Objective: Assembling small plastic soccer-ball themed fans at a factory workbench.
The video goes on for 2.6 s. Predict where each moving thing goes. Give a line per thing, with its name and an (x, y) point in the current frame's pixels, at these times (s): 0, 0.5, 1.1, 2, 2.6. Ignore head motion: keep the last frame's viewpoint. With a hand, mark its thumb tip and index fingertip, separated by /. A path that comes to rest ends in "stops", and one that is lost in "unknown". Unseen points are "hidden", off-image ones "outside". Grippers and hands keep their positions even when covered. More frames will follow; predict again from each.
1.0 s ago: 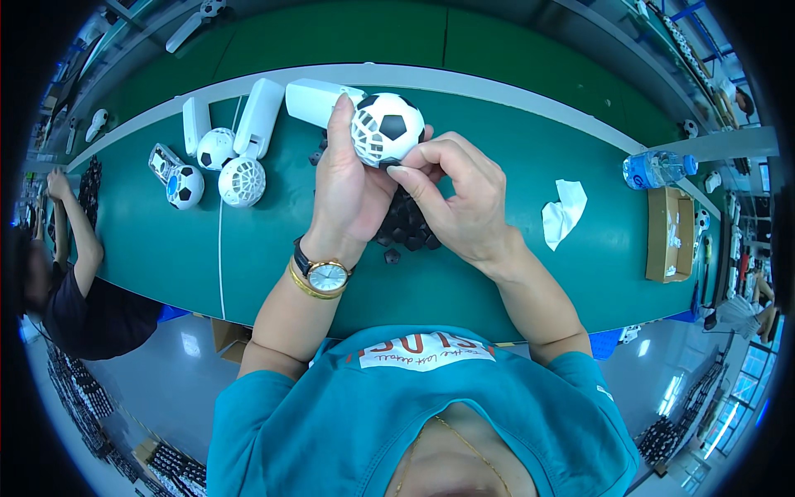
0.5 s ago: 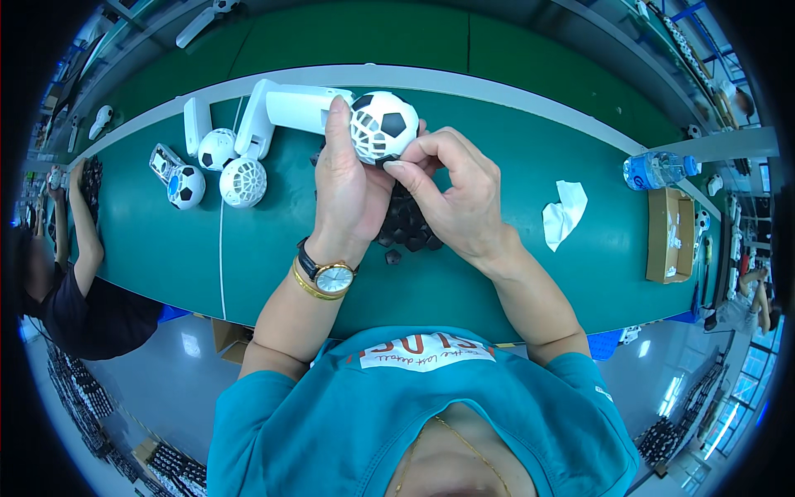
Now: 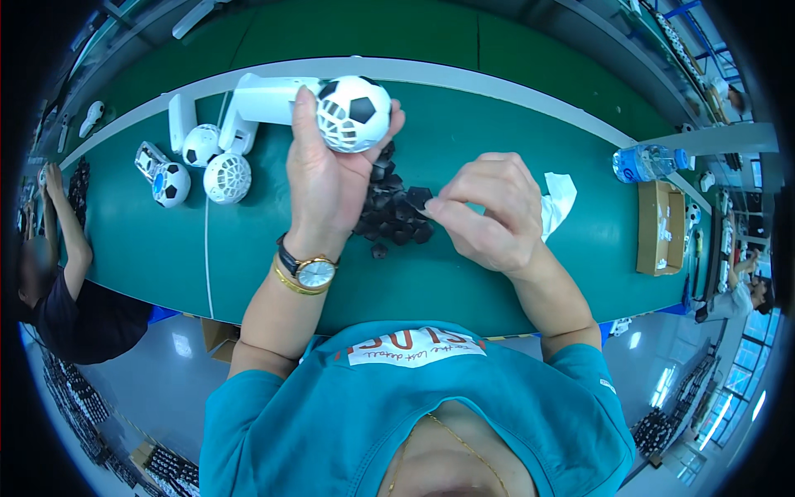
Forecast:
white soccer-ball fan with handle: (348, 113) (355, 102) (366, 86) stops
small black pentagon patch: (419, 198) (435, 200) (395, 115) (392, 112) (380, 108)
right hand: (432, 199)/(438, 201) (451, 200)/(455, 202) (398, 126)/(408, 124) (394, 118)/(413, 118) (396, 110)/(405, 19)

